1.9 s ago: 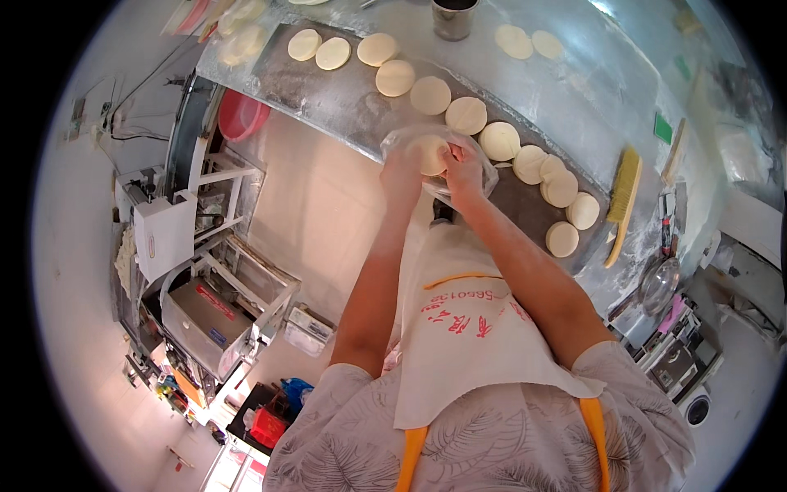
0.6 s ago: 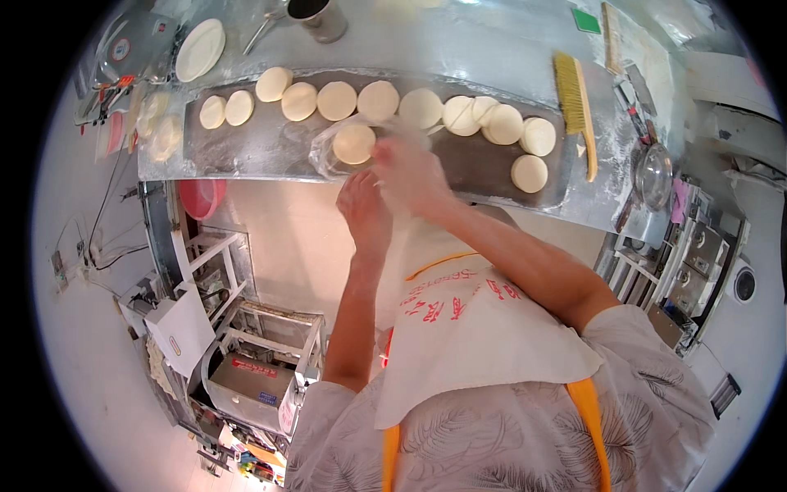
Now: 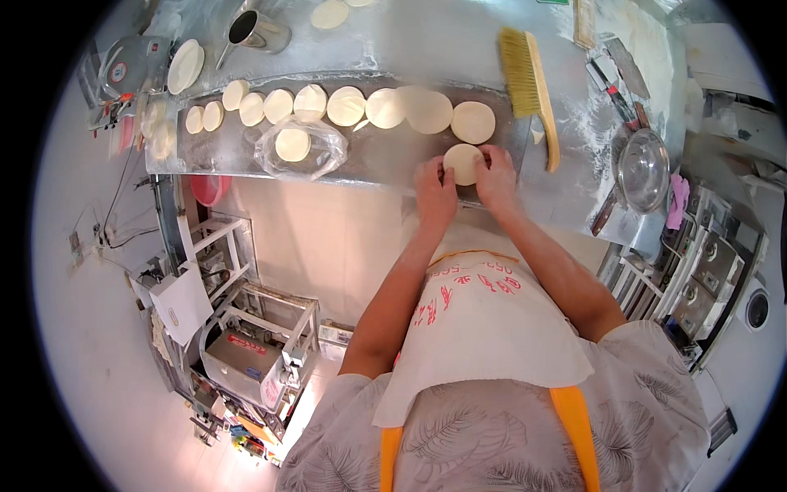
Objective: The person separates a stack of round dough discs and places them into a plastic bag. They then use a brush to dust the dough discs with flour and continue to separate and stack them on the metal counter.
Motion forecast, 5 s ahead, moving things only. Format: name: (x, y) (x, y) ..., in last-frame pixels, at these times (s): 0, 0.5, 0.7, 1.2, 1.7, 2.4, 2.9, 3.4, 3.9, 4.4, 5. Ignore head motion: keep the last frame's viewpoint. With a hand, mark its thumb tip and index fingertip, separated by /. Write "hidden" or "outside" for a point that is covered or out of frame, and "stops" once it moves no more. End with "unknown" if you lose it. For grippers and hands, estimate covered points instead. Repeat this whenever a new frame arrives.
stack of round dough discs: (462, 164) (437, 200) (432, 208) (485, 171) (500, 182) (491, 187) (552, 153) (517, 163) (516, 154) (512, 163) (493, 167)
left hand: (450, 170)/(441, 157) (432, 199)/(434, 194) (423, 206)/(426, 200) (478, 172)/(479, 154) (494, 191)/(498, 171) (487, 186)/(469, 174) (457, 133)/(470, 129) (513, 153)/(504, 118) (496, 145)/(516, 115) (513, 158)/(513, 123) (423, 116)/(504, 101)
right hand: (477, 157)/(479, 154) (446, 187)/(447, 183) (446, 184)/(446, 187) (497, 121)/(448, 137) (517, 125)/(459, 138) (503, 135)/(459, 152) (527, 139)/(497, 133) (530, 127)/(508, 127) (520, 127)/(520, 126) (553, 116)/(522, 135) (505, 146)/(502, 127)

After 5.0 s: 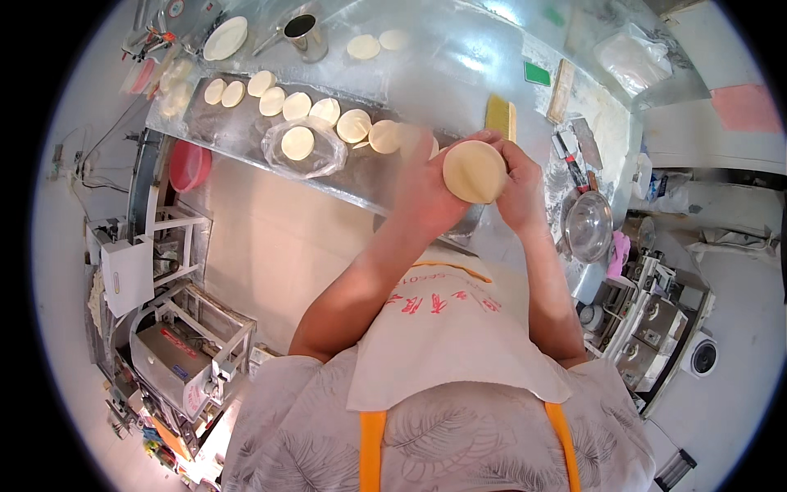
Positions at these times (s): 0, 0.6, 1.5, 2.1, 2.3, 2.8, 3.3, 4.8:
stack of round dough discs: (473, 171) (476, 183) (466, 187) (472, 191) (474, 187) (472, 190) (463, 202) (462, 197)
left hand: (428, 133)/(487, 134) (443, 158)/(479, 155) (426, 152)/(481, 154) (434, 159)/(485, 159) (462, 175)/(484, 163) (466, 187)/(471, 171) (473, 201)/(457, 183) (467, 189)/(461, 182)
right hand: (483, 162)/(482, 150) (485, 163)/(494, 172) (494, 163)/(484, 150) (493, 163)/(491, 177) (499, 163)/(491, 179) (499, 180)/(492, 172) (494, 172)/(465, 170) (486, 149)/(460, 161)

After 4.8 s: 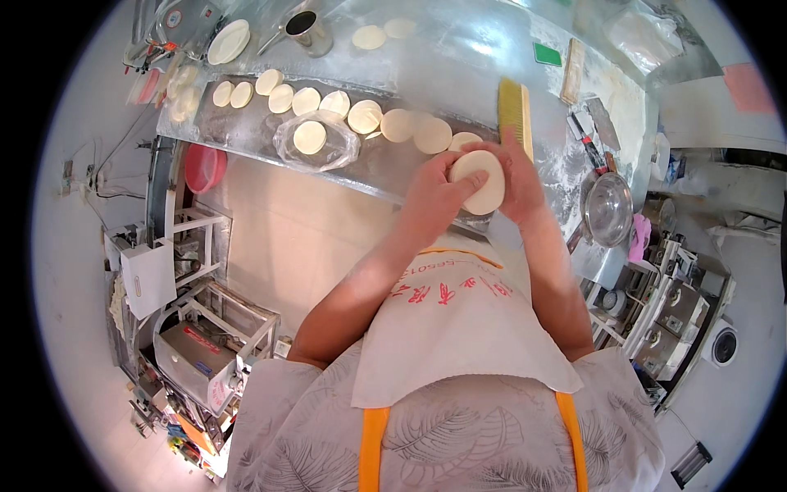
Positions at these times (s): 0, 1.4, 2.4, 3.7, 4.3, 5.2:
stack of round dough discs: (477, 182) (499, 166) (523, 160) (503, 177) (381, 176) (337, 149)
left hand: (482, 174)/(476, 167) (506, 168)/(509, 146) (502, 161)/(520, 141) (481, 149)/(505, 143) (382, 170)/(386, 161) (348, 153)/(351, 173)
right hand: (500, 133)/(474, 146) (506, 133)/(504, 135) (522, 123)/(518, 120) (505, 135)/(512, 146) (391, 165)/(395, 155) (352, 143)/(349, 132)

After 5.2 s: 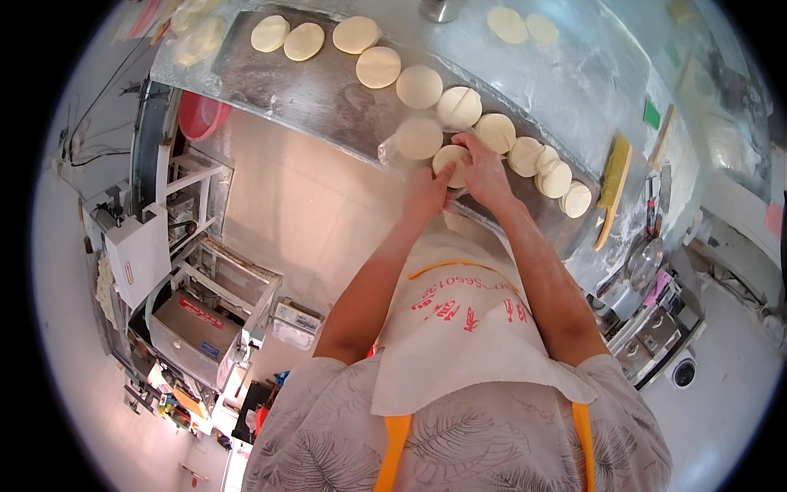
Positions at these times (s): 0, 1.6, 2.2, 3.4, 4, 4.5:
stack of round dough discs: (574, 199) (549, 235) stops
single incomplete dough disc: hidden (543, 230) (547, 233) (586, 176) stops
left hand: (456, 168)/(448, 187) (515, 256)/(510, 249) (515, 264)/(513, 260) (536, 256)/(534, 250) (534, 254)/(526, 249) (538, 255)/(532, 254)
right hand: (464, 157)/(458, 140) (557, 234)/(560, 227) (562, 243)/(566, 241) (561, 240)/(563, 238) (556, 236)/(556, 222) (557, 238)/(559, 234)

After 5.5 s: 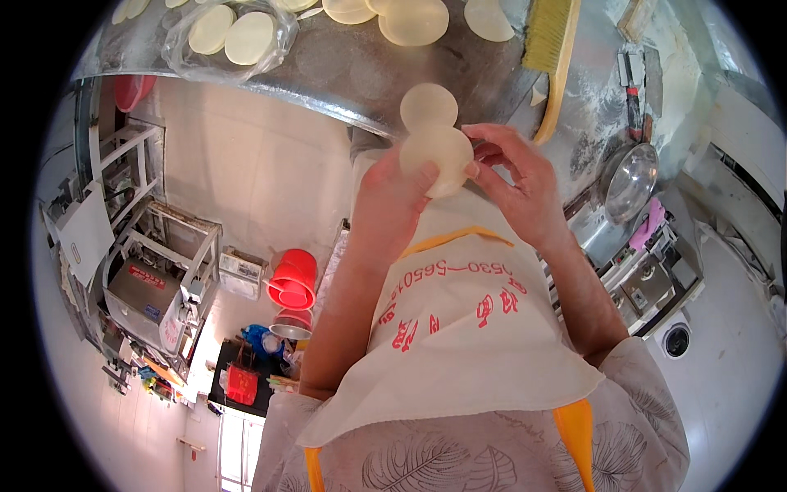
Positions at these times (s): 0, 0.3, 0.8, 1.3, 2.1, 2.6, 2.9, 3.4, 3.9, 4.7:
stack of round dough discs: (435, 159) (426, 158) (427, 115) (428, 111) (415, 143) (547, 86) (570, 89) (536, 100) (546, 175) (596, 317)
left hand: (431, 162)/(441, 138) (431, 167)/(423, 141) (422, 129)/(404, 118) (409, 143)/(391, 140) (417, 151)/(400, 139) (411, 91)/(425, 107) (434, 94)/(438, 113) (530, 54)/(578, 77) (521, 81)/(579, 99) (581, 336)/(659, 236)
right hand: (470, 168)/(470, 135) (448, 148)/(445, 132) (451, 110)/(446, 95) (451, 105)/(439, 84) (465, 96)/(419, 114) (575, 80)/(557, 57) (591, 77)/(584, 67) (559, 96)/(566, 83) (556, 196)/(608, 159) (598, 324)/(650, 378)

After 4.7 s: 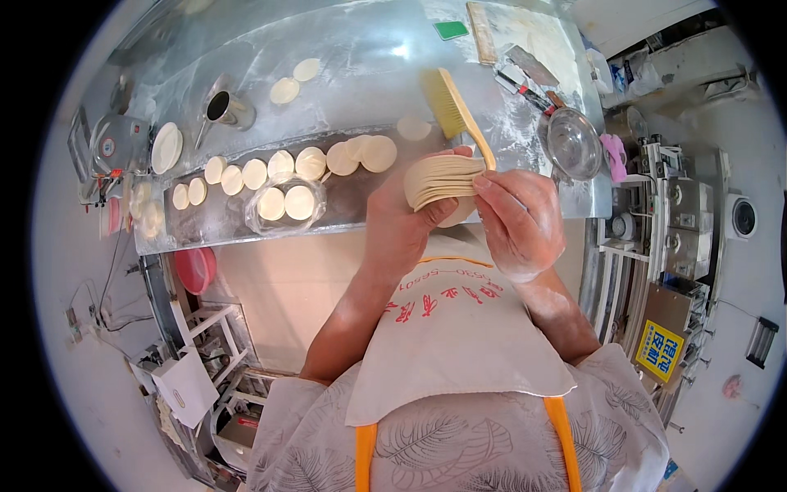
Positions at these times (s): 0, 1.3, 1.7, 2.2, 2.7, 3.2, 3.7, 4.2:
stack of round dough discs: (443, 187) (442, 200) (443, 201) (442, 197) (443, 198) (446, 201) (446, 203) (443, 194)
left hand: (456, 199)/(452, 152) (456, 226)/(450, 186) (455, 226)/(450, 185) (454, 220)/(449, 182) (453, 221)/(448, 180) (456, 228)/(452, 186) (454, 228)/(453, 181) (450, 217)/(447, 174)
right hand: (478, 197)/(480, 182) (469, 190)/(467, 178) (469, 194)/(466, 179) (473, 209)/(470, 192) (477, 197)/(475, 183) (466, 218)/(454, 189) (474, 201)/(463, 188) (474, 211)/(462, 195)

